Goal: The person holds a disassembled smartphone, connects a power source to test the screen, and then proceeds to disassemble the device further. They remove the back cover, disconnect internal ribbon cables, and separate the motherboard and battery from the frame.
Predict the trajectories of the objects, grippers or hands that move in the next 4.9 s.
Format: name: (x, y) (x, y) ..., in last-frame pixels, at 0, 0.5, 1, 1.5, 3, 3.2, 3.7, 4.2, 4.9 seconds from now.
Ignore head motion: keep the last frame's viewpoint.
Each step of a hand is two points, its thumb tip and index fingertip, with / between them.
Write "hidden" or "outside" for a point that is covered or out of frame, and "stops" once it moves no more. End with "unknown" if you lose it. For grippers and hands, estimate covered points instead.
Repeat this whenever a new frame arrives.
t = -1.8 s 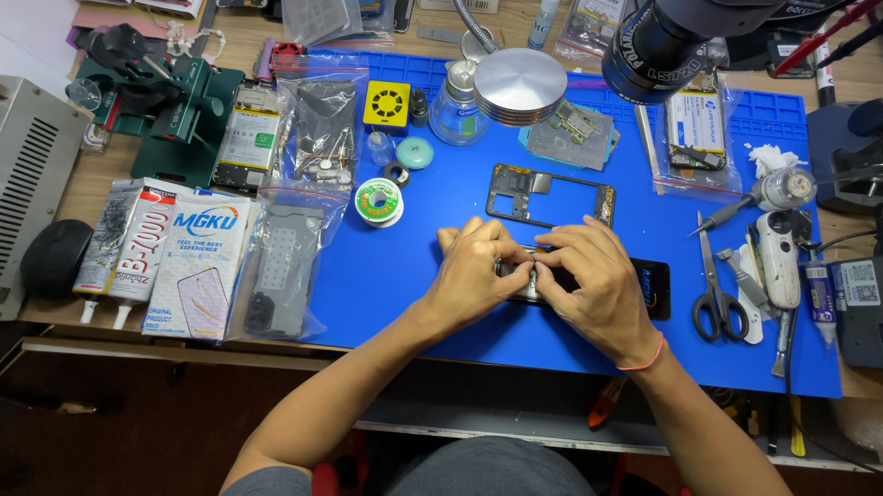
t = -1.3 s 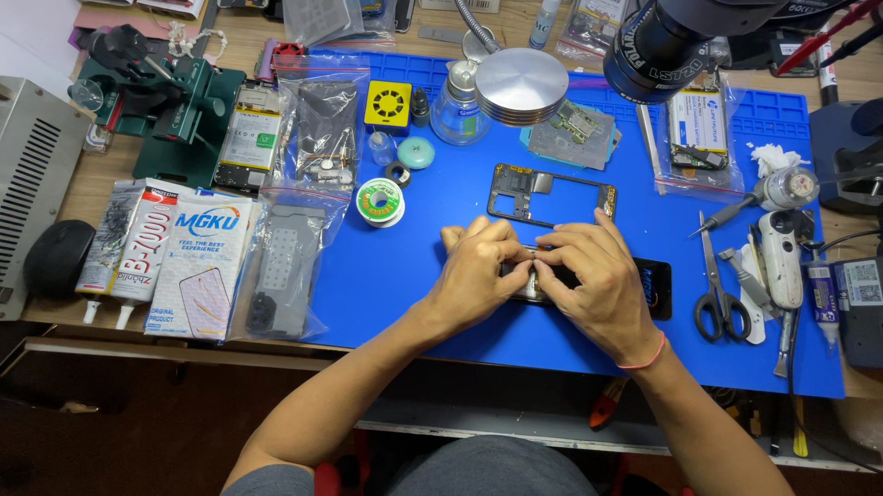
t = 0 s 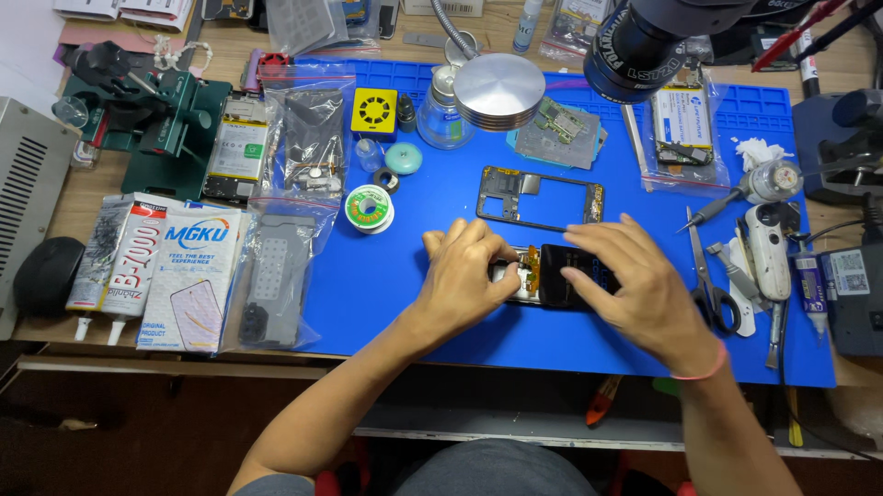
phone display panel with copper-colored back: (597, 280) (614, 272) (560, 276) (436, 236) (193, 267) stops
opened phone body with motherboard and battery: (505, 278) (509, 288) (509, 288) (509, 288) (509, 288) (514, 280) (534, 298) (538, 276) (518, 281)
black ribbon cable with white lettering: hidden (522, 263) (522, 263) (522, 263) (522, 263) (525, 263) (550, 282) (561, 270) hidden
left hand: (516, 277)/(510, 272) (460, 261)/(472, 233) (528, 302)/(531, 284) (246, 262)/(246, 234) (268, 296)/(264, 280) (448, 305)/(445, 261) (486, 324)/(501, 258) (508, 313)/(443, 215) (520, 288)/(523, 257)
right hand: (566, 286)/(564, 249) (626, 323)/(625, 255) (608, 289)/(546, 273) (445, 276)/(435, 241) (551, 315)/(564, 254) (532, 318)/(553, 248) (545, 341)/(557, 270) (530, 326)/(554, 249) (524, 274)/(527, 269)

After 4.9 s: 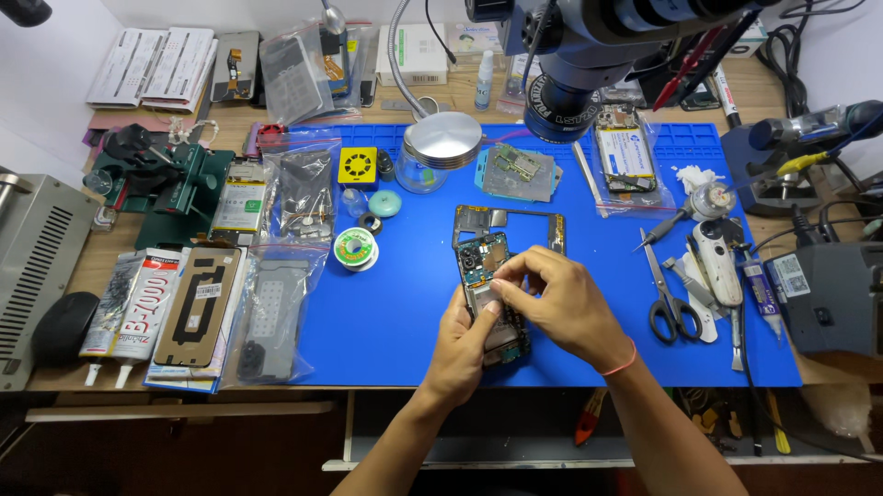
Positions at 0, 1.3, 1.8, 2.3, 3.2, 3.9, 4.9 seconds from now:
opened phone body with motherboard and battery: (493, 299) (511, 306) (513, 310) (506, 303) (492, 304) stops
left hand: (497, 307)/(498, 280) (509, 315)/(510, 281) (523, 322)/(515, 288) (521, 327)/(508, 281) (509, 331)/(497, 282) (512, 332)/(499, 276) (503, 332)/(486, 265)
right hand: (496, 292)/(499, 287) (554, 273)/(549, 271) (528, 291)/(527, 286) (521, 283)/(521, 280) (506, 281)/(513, 280) (509, 281)/(511, 281) (488, 290)/(530, 315)

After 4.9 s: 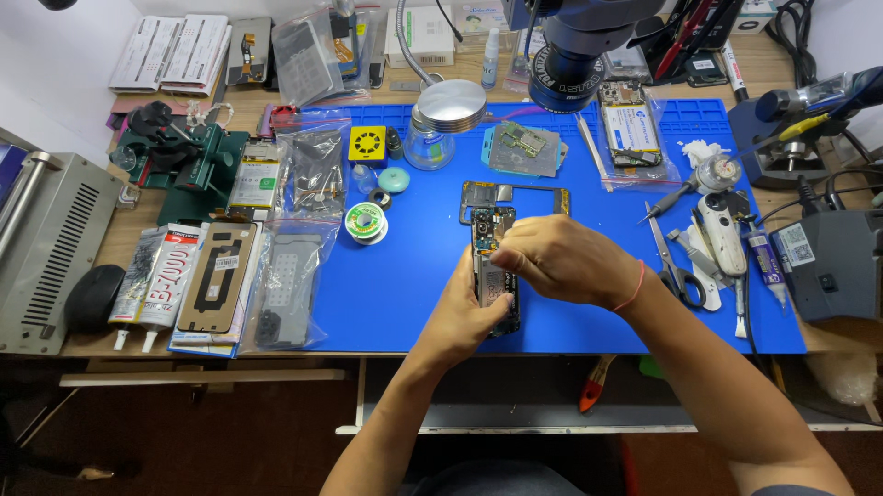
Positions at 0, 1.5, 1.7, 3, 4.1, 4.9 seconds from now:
opened phone body with motherboard and battery: (495, 270) (467, 242) (469, 241) (464, 244) (427, 259) (432, 262)
black ribbon cable with white lettering: hidden (490, 244) (491, 241) (497, 249) (541, 207) (496, 201)
left hand: (509, 301)/(492, 239) (499, 267)/(467, 227) (499, 266)/(470, 228) (496, 265)/(463, 230) (455, 277)/(412, 237) (456, 280)/(419, 239)
right hand: (493, 255)/(534, 280) (513, 288)/(515, 281) (513, 285)/(519, 281) (530, 275)/(519, 273) (551, 206)/(541, 203) (540, 242)/(548, 199)

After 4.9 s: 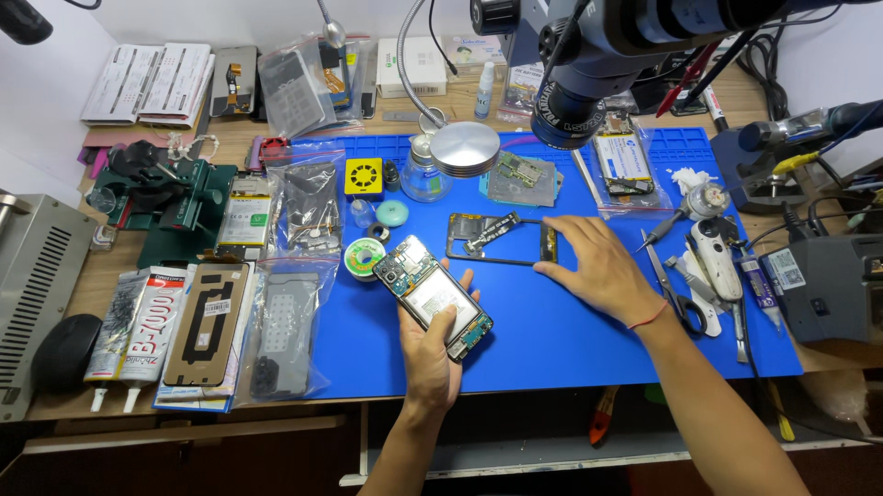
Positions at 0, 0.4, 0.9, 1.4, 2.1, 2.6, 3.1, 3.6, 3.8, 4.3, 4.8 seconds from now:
opened phone body with motherboard and battery: (433, 298) (435, 297) (453, 300) (475, 306) (495, 314) (489, 313) stops
black phone midframe: (502, 240) (482, 235) stops
black ribbon cable with white lettering: (493, 231) (472, 228) stops
left hand: (460, 316)/(418, 273) (460, 319)/(425, 274) (476, 327)/(453, 278) (495, 337)/(481, 289) (513, 345)/(506, 301) (502, 341)/(493, 299) (506, 346)/(497, 301) (485, 314)/(495, 303) (476, 304)/(500, 305) (490, 318)/(501, 304) (488, 323)/(499, 307)
right hand: (539, 271)/(545, 228) (519, 257)/(523, 228) (530, 283)/(521, 275) (544, 295)/(531, 279) (527, 303)/(517, 284) (497, 317)/(483, 303) (529, 299)/(518, 289) (522, 314)/(521, 304) (518, 313)/(520, 304) (517, 310)/(519, 304) (520, 316)/(524, 309)

